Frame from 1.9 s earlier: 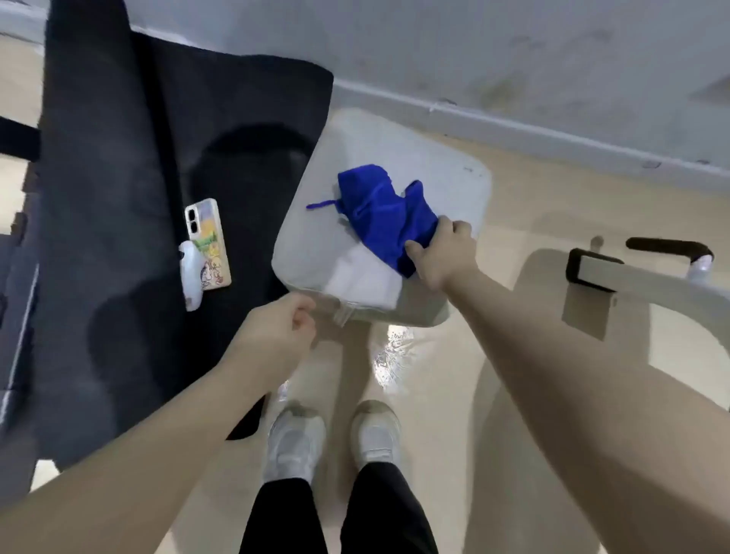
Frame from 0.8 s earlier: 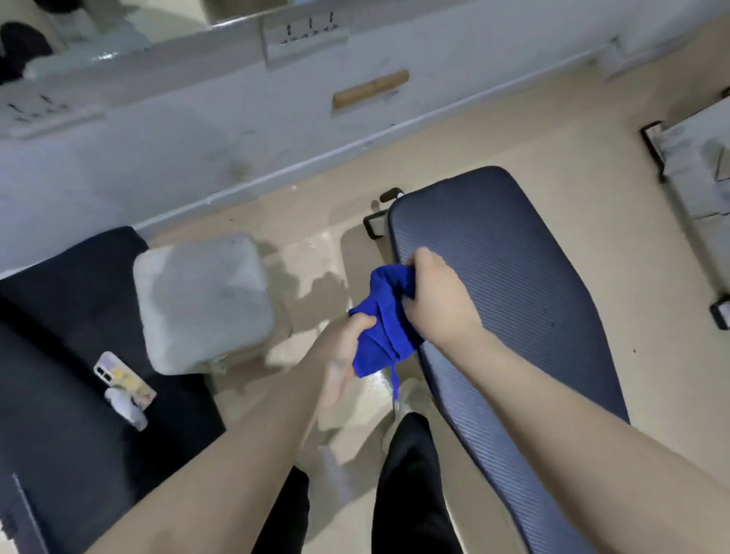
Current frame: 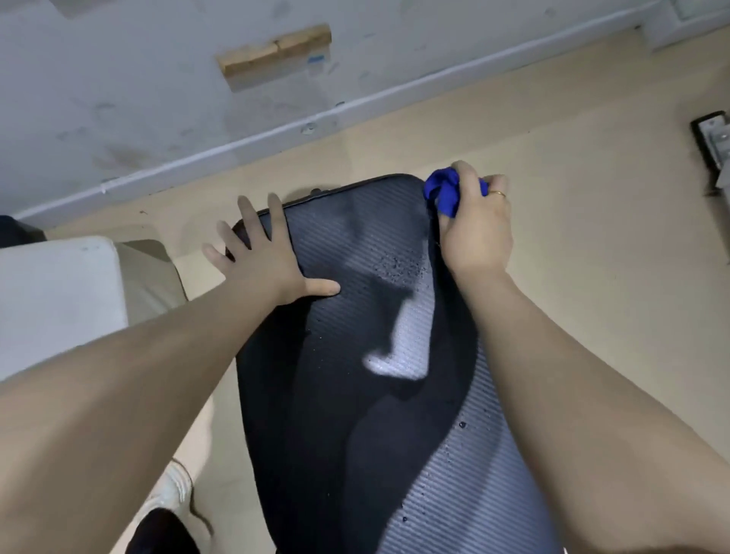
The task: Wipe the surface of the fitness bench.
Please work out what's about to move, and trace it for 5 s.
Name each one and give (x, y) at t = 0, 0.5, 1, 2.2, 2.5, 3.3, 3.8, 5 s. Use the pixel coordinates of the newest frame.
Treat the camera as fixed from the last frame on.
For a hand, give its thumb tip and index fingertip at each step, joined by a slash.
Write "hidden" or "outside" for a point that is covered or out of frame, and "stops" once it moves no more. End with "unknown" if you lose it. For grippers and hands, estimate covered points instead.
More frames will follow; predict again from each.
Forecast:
blue towel: (447, 191) (410, 170) (353, 201) (292, 251) (287, 339) (377, 290) (422, 311) (359, 287)
left hand: (343, 286)/(274, 190) (342, 285)/(273, 190) (330, 280)/(273, 191) (219, 294)/(256, 297) (232, 289)/(240, 309) (320, 326)/(228, 307) (319, 321)/(226, 305) (274, 305)/(240, 300)
right hand: (450, 205)/(453, 166) (405, 184)/(404, 151) (348, 230)/(343, 189) (310, 283)/(290, 242) (299, 367)/(271, 334) (379, 313)/(372, 282) (420, 327)/(412, 300) (360, 311)/(366, 277)

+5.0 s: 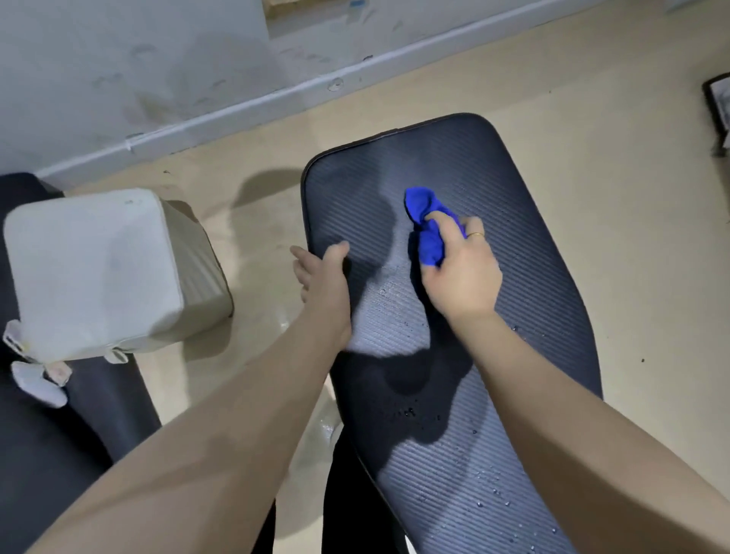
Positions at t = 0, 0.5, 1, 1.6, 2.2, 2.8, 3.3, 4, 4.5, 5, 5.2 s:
blue towel: (429, 224) (351, 240) (355, 278) (384, 338) (496, 262) (518, 289) (518, 299) (503, 254) (404, 295) (364, 370) (353, 423)
left hand: (356, 237)/(305, 242) (279, 264)/(314, 259) (272, 271)/(299, 271) (376, 325)/(311, 280) (456, 334)/(362, 296) (484, 326)/(370, 299) (492, 325)/(372, 298) (432, 313)/(376, 293) (328, 370)/(355, 363) (308, 374)/(338, 378) (328, 404)/(342, 415)
right hand: (431, 246)/(435, 215) (354, 270)/(349, 235) (356, 308)/(349, 273) (387, 375)/(374, 332) (504, 284)/(498, 252) (524, 314)/(517, 288) (525, 327)/(511, 296) (504, 280)/(503, 249) (409, 322)/(403, 294) (372, 389)/(362, 365) (365, 445)/(348, 417)

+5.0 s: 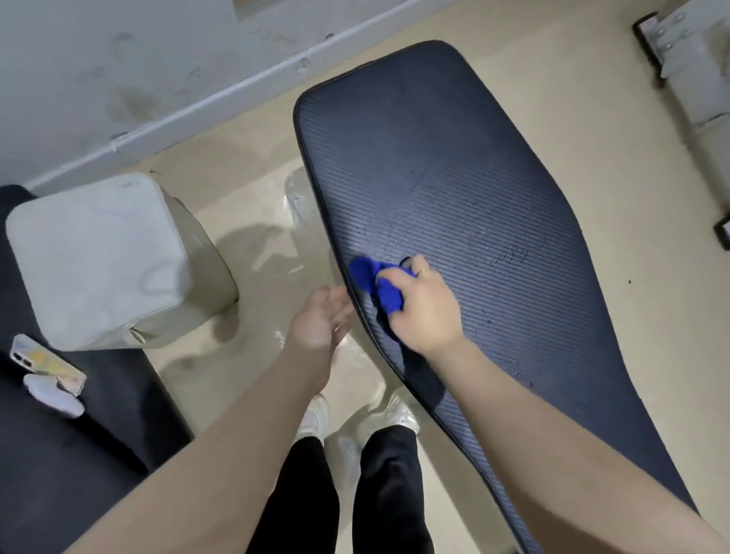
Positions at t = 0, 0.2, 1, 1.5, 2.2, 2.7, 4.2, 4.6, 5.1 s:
blue towel: (381, 281) (379, 330) (399, 348) (444, 342) (511, 238) (530, 218) (492, 288) (453, 318) (393, 364)
left hand: (330, 288)/(358, 288) (355, 308)/(368, 317) (369, 325)/(376, 316) (427, 343)/(361, 322) (471, 290)/(369, 309) (470, 289)/(368, 309) (467, 333)/(418, 292) (422, 357)/(361, 324) (371, 338)/(373, 322)
right hand: (392, 296)/(378, 278) (394, 347)/(374, 325) (406, 367)/(395, 345) (455, 368)/(438, 343) (519, 247)/(503, 233) (543, 235)/(528, 213) (507, 314)/(489, 291) (465, 342)/(450, 312) (403, 379)/(381, 356)

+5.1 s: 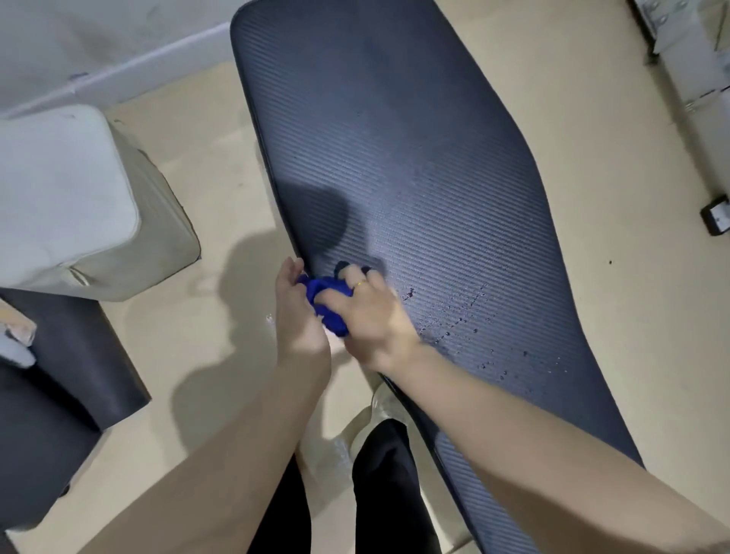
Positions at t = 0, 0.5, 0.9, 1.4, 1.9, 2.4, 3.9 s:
blue towel: (327, 302) (353, 337) (371, 348) (396, 366) (452, 345) (503, 291) (476, 327)
left hand: (299, 268)/(307, 255) (321, 305)/(341, 325) (342, 326)/(363, 321) (369, 330)/(372, 324) (412, 322)/(360, 340) (464, 294)/(360, 337) (366, 359)/(391, 345)
right hand: (337, 317)/(314, 292) (363, 354)/(344, 338) (385, 366)/(370, 344) (401, 385)/(385, 362) (445, 390)/(433, 356) (513, 309)/(499, 284) (479, 345)/(476, 322)

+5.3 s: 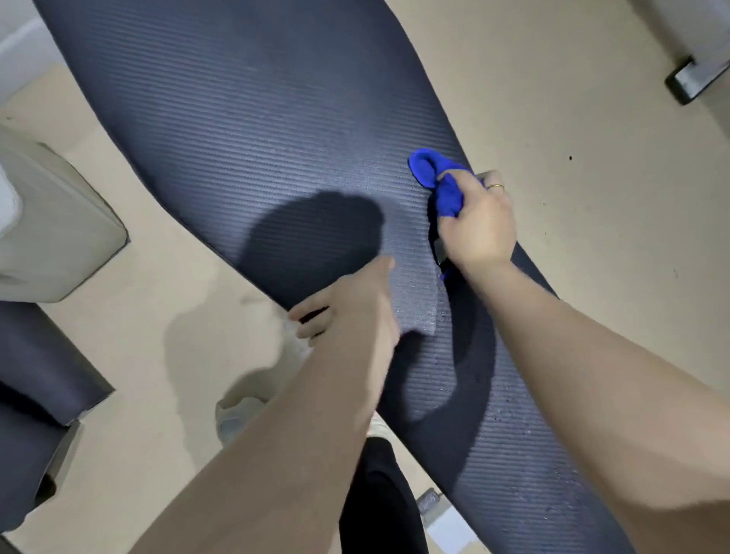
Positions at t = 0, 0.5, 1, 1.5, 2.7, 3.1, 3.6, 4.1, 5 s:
blue towel: (440, 182) (424, 158) (450, 182) (451, 240) (365, 273) (356, 346) (366, 340) (432, 301) (283, 279)
left hand: (394, 241)/(314, 312) (382, 252)/(308, 315) (397, 224)/(336, 283) (376, 234)/(311, 287) (338, 373)/(294, 307) (329, 369)/(294, 302) (317, 348)/(285, 313) (365, 356)/(319, 315) (307, 380)/(293, 331)
right hand: (455, 207)/(445, 174) (439, 173)/(418, 155) (467, 196)/(448, 178) (472, 258)/(452, 242) (385, 304)/(370, 271) (369, 360)/(353, 338) (380, 361)/(365, 334) (445, 324)/(432, 295) (311, 299)/(293, 272)

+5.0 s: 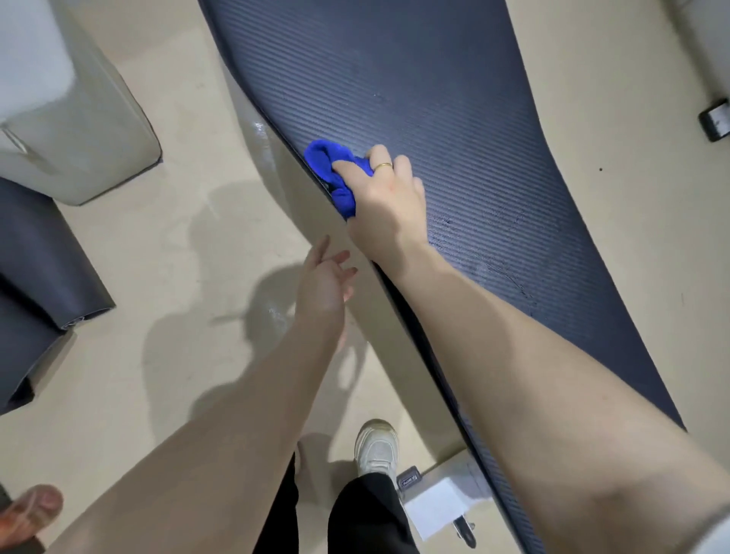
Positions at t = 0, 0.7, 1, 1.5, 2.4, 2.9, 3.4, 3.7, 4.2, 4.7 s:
blue towel: (339, 174) (477, 372) (523, 262) (391, 314) (549, 283) (523, 311) (483, 347) (468, 458) (507, 442) (530, 357)
left hand: (340, 284)/(331, 241) (448, 326)/(399, 292) (438, 319)/(386, 292) (379, 302)/(412, 295) (448, 313)/(386, 311) (420, 316)/(428, 300) (417, 392)/(435, 378) (450, 398)/(469, 390) (504, 371)/(429, 355) (486, 341)/(417, 361)
right hand: (363, 199)/(348, 171) (487, 395)/(463, 361) (525, 287)/(544, 235) (405, 344)/(390, 311) (559, 297)/(545, 272) (526, 325)/(516, 297) (493, 366)/(479, 336) (474, 475)/(452, 448) (513, 453)/(484, 416) (536, 374)/(524, 341)

